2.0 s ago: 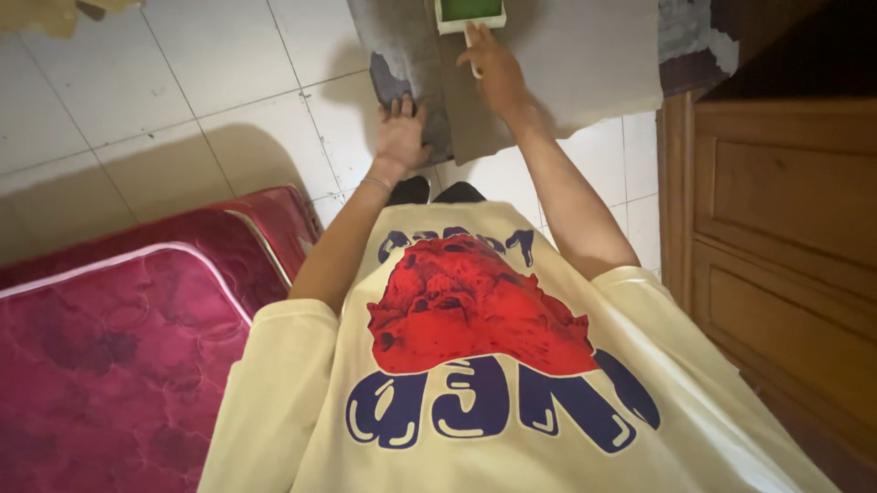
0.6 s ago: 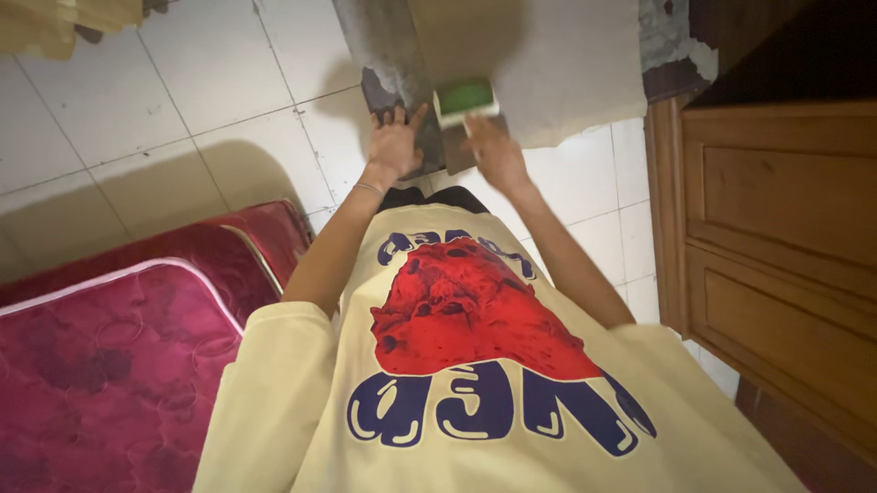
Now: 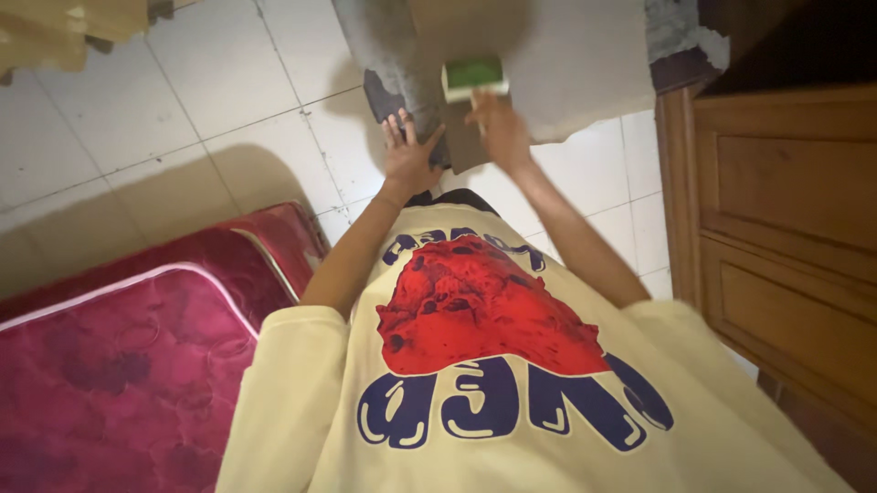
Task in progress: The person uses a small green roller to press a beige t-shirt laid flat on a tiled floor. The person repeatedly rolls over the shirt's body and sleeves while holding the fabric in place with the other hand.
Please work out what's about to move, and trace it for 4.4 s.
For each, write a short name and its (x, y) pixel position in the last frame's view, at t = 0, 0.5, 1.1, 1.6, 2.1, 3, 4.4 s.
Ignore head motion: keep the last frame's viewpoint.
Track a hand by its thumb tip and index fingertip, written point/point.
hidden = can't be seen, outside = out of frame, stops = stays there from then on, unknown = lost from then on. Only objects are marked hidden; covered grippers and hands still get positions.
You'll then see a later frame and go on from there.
green lint roller with white handle: (474, 79) (484, 93) (498, 179) (511, 89) (532, 3) (526, 13) (546, 132)
left hand: (441, 171)/(443, 125) (438, 169)/(441, 126) (441, 173)/(441, 127) (440, 169)/(445, 124) (478, 141)/(472, 110) (476, 157)/(471, 103) (459, 129)/(472, 93)
right hand: (483, 117)/(471, 117) (503, 142)/(484, 129) (515, 195)/(497, 195) (528, 130)/(509, 119) (550, 61)/(528, 45) (548, 74)/(522, 55) (562, 183)/(542, 163)

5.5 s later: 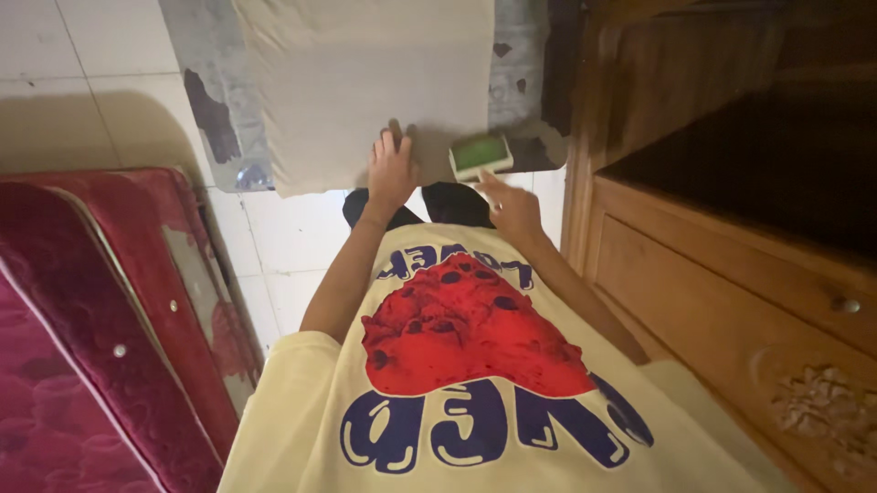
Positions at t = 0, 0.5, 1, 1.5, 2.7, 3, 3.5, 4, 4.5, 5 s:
green lint roller with white handle: (481, 156) (493, 13) (337, 164) (499, 138) (504, 108) (418, 154) outside (415, 155) outside (457, 142)
left hand: (412, 163)/(407, 131) (418, 208)/(420, 188) (295, 156)/(303, 152) (284, 145)/(288, 141) (313, 163)/(293, 150) (330, 157)/(296, 143) (328, 162)/(289, 142) (323, 161)/(286, 139) (324, 167)/(279, 148) (407, 162)/(398, 131)
right hand: (489, 196)/(478, 185) (502, 58)/(479, 36) (367, 148)/(359, 145) (536, 140)/(534, 130) (524, 102)/(517, 95) (444, 170)/(422, 164) outside (439, 182)/(421, 173) (499, 42)/(475, 25) (475, 174)/(455, 168)

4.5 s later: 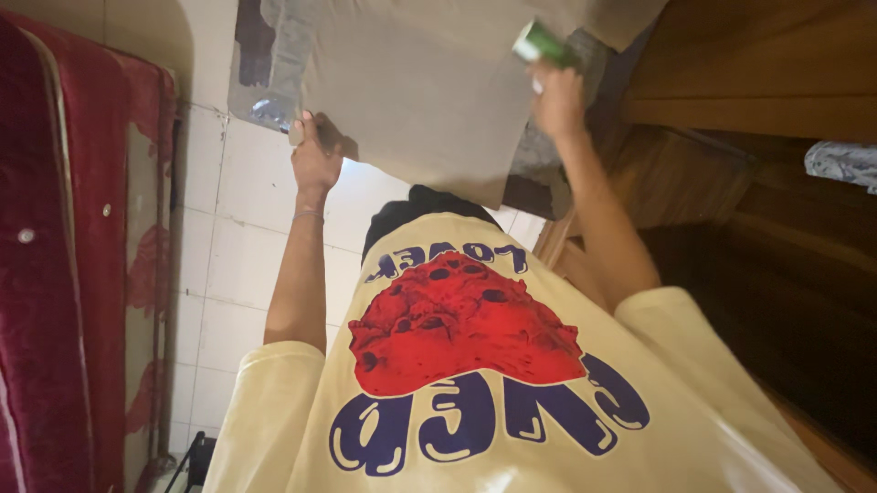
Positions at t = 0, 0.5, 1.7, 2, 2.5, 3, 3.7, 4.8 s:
green lint roller with white handle: (544, 49) (477, 162) (477, 155) (511, 30) (481, 120) (520, 75) (475, 179) (445, 164)
left hand: (341, 144)/(305, 112) (425, 164)/(427, 134) (411, 175)/(419, 140) (411, 184)/(421, 140) (415, 177)/(422, 156) (387, 161)/(396, 134) (384, 153)/(384, 128) (392, 169)/(403, 136)
right hand: (542, 89)/(528, 68) (483, 195)/(468, 184) (480, 202)/(465, 182) (506, 63)/(492, 59) (479, 167)/(471, 152) (524, 110)/(506, 104) (474, 216)/(463, 203) (441, 210)/(430, 196)

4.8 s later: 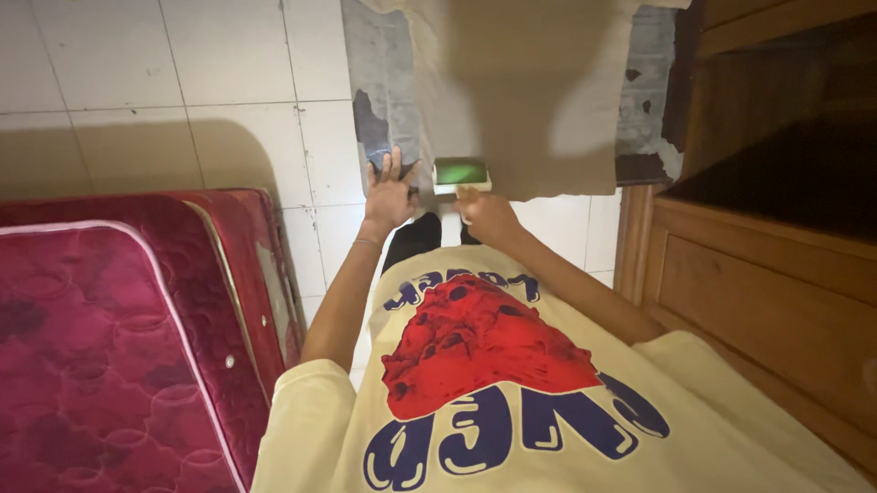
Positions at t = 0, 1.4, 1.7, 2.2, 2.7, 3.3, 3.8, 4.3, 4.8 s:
green lint roller with white handle: (462, 175) (445, 63) (446, 59) (454, 145) (456, 45) (481, 151) (487, 176) (493, 200) (476, 60)
right hand: (471, 219)/(457, 209) (459, 100)/(441, 93) (462, 104)/(443, 95) (467, 192)/(450, 179) (477, 94)/(460, 83) (497, 193)/(481, 178) (499, 79)/(476, 69) (510, 247)/(490, 231) (488, 102)/(468, 82)

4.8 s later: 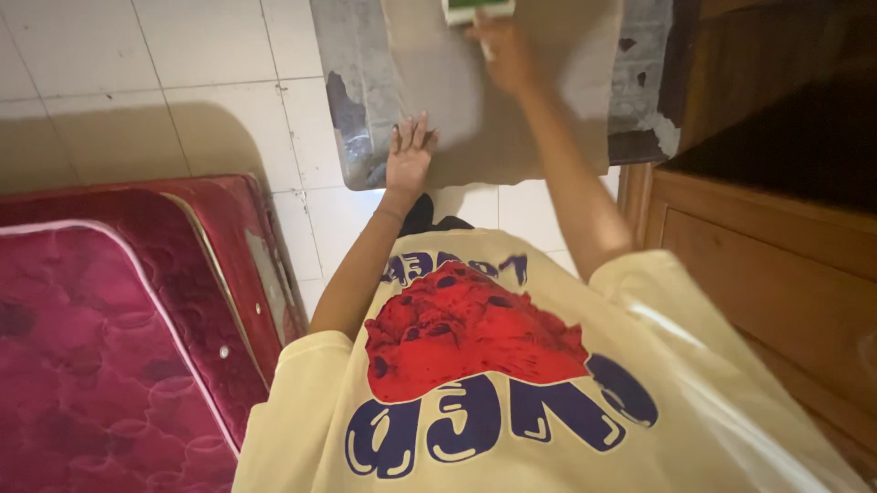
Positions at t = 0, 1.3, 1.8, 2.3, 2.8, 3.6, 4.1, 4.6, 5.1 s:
green lint roller with white handle: (478, 7) (500, 16) (510, 147) outside (528, 118) (553, 7) (534, 140) (576, 0) (482, 60)
left hand: (421, 158)/(434, 131) (427, 181)/(435, 132) (435, 148)/(440, 109) (463, 136)/(464, 109) (413, 156)/(451, 157) (444, 161)/(466, 152) (449, 113)/(443, 120) (451, 136)/(445, 139) (438, 95)/(438, 80)
right hand: (495, 54)/(471, 33) (519, 59)/(497, 37) (522, 202)/(505, 170) (522, 37)/(506, 20) (539, 170)/(521, 147) (556, 69)/(543, 37) (539, 192)/(527, 166) (581, 53)/(564, 21) (500, 95)/(480, 80)

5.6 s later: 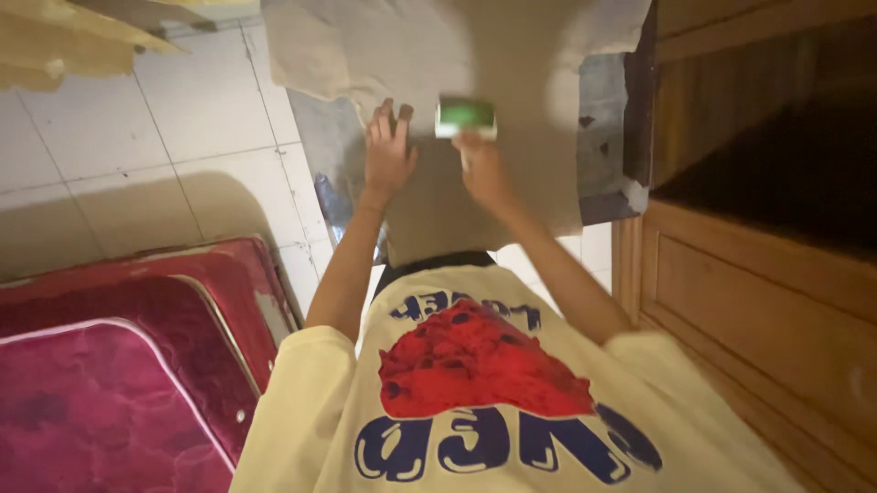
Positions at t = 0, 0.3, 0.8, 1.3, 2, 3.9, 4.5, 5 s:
green lint roller with white handle: (466, 119) outside (449, 103) (430, 163) (412, 148) (368, 52) (403, 156) (364, 22)
left hand: (416, 145)/(406, 104) (424, 173)/(411, 118) (387, 140)/(386, 95) (352, 101)/(338, 66) (340, 112)/(331, 82) (344, 104)/(323, 68) (321, 74)/(305, 39) (325, 98)/(307, 57)
right hand: (469, 153)/(455, 136) (491, 40)/(475, 24) (452, 148)/(440, 126) (442, 200)/(426, 185) (436, 193)/(415, 180) (393, 77)/(358, 62) (429, 203)/(404, 191) (382, 40)/(355, 27)

